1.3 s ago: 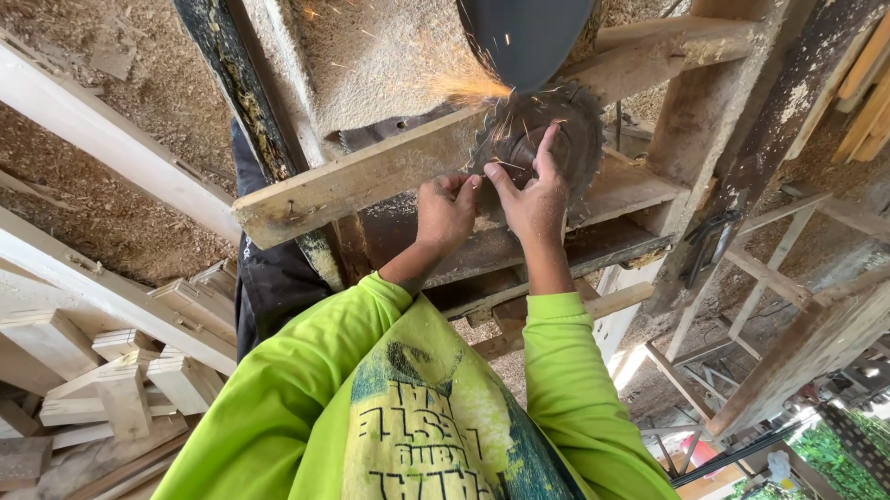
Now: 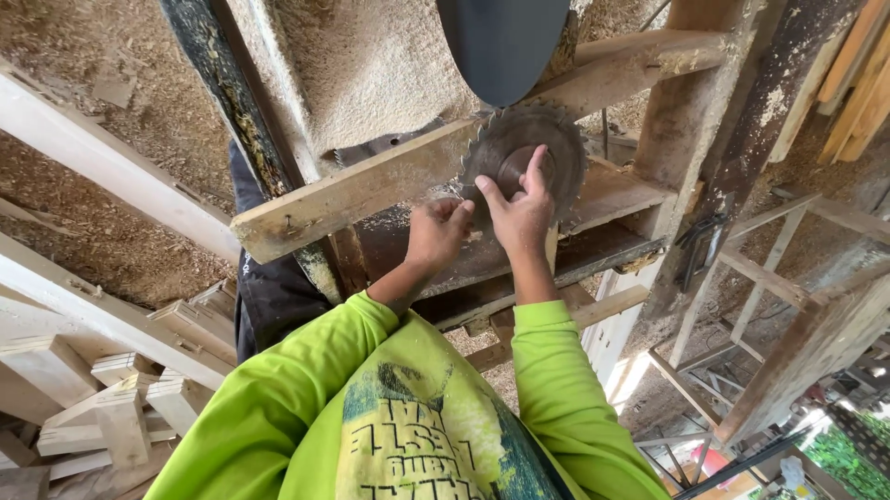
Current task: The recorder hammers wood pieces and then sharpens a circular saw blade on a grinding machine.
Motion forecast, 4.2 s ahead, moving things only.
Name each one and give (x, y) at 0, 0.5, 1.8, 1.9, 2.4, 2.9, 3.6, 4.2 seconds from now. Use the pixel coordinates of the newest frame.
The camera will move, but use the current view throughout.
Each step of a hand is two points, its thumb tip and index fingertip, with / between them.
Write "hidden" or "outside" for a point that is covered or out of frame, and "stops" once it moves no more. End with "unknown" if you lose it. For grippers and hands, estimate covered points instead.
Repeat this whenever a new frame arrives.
left hand: (471, 203)/(472, 216) (469, 191)/(472, 202) (470, 190)/(472, 203) (469, 189)/(469, 204) (466, 185)/(467, 197) (472, 191)/(473, 203) (469, 184)/(468, 191) (474, 201)/(476, 219)

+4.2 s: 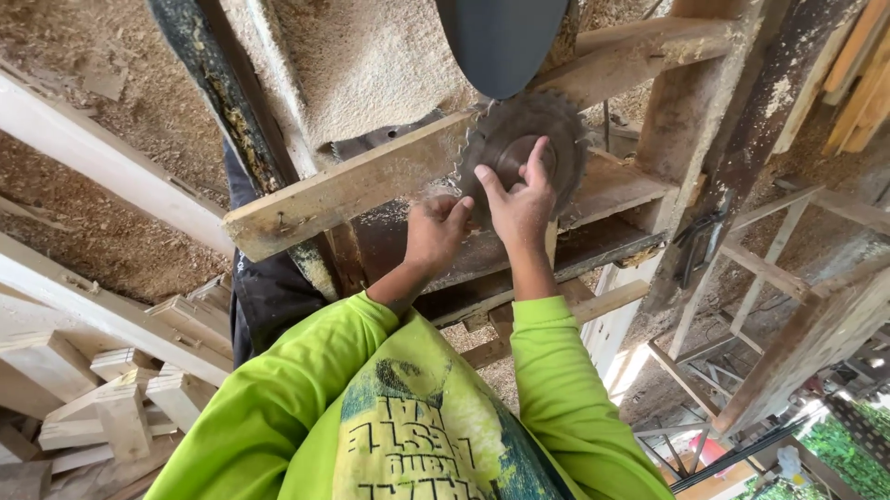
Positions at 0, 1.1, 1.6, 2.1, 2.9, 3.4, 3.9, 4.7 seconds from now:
left hand: (471, 200)/(472, 219) (464, 190)/(463, 206) (468, 193)/(470, 203) (465, 186)/(466, 194) (469, 199)/(467, 213) (468, 182)/(466, 195) (465, 185)/(467, 200) (468, 188)/(470, 203)

